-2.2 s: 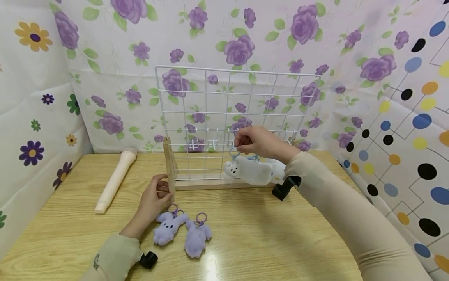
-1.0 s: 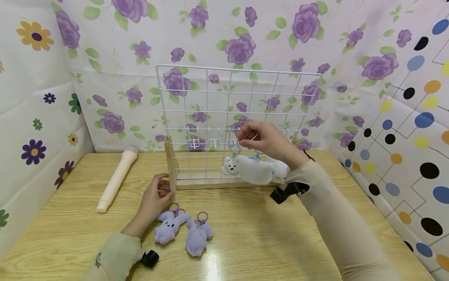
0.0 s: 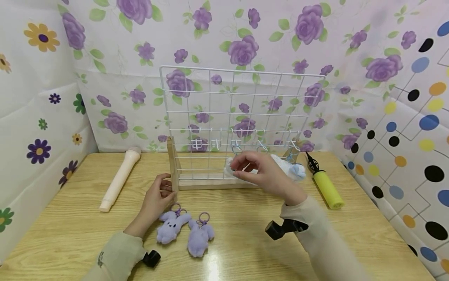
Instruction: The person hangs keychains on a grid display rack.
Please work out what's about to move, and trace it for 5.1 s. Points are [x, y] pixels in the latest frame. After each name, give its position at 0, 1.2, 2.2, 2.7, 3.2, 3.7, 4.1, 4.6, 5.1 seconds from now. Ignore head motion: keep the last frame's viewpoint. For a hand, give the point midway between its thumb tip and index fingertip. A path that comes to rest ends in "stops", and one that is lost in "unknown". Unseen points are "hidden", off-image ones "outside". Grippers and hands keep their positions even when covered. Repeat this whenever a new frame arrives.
right hand: [230, 170] [210, 201] [203, 214] [204, 215] [204, 214] [205, 215] [206, 215] [207, 211] [209, 206]

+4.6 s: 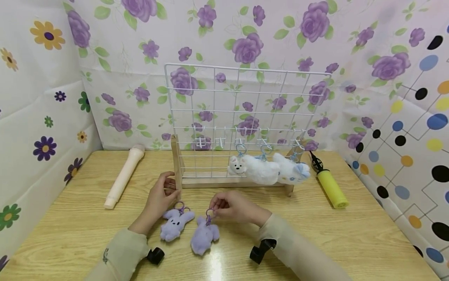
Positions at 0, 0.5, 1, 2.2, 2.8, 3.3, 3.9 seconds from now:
purple plush bunny keychain: [203, 236] [208, 231] [218, 211] [218, 172] [220, 167] stops
right hand: [210, 209] [213, 205] [216, 194] [222, 150] [222, 144] stops

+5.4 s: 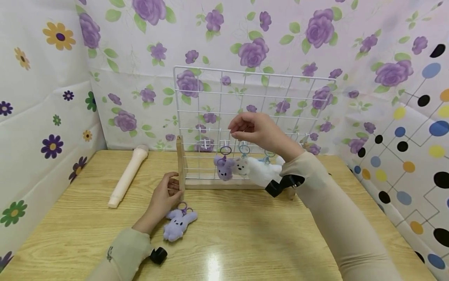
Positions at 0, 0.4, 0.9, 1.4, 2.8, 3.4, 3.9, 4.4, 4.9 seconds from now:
right hand: [228, 133] [229, 136] [222, 154] [214, 175] [186, 199] [181, 202] [181, 204] [185, 206] [186, 204]

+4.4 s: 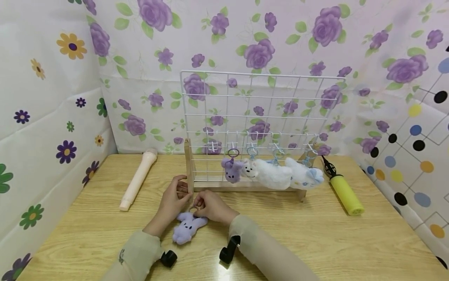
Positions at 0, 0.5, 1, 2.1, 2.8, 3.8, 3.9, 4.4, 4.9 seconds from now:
purple plush bunny keychain: [187, 229] [187, 229] [187, 229] [199, 219] [199, 209] [212, 172] stops
right hand: [193, 209] [195, 206] [195, 206] [197, 197] [200, 183] [212, 148] stops

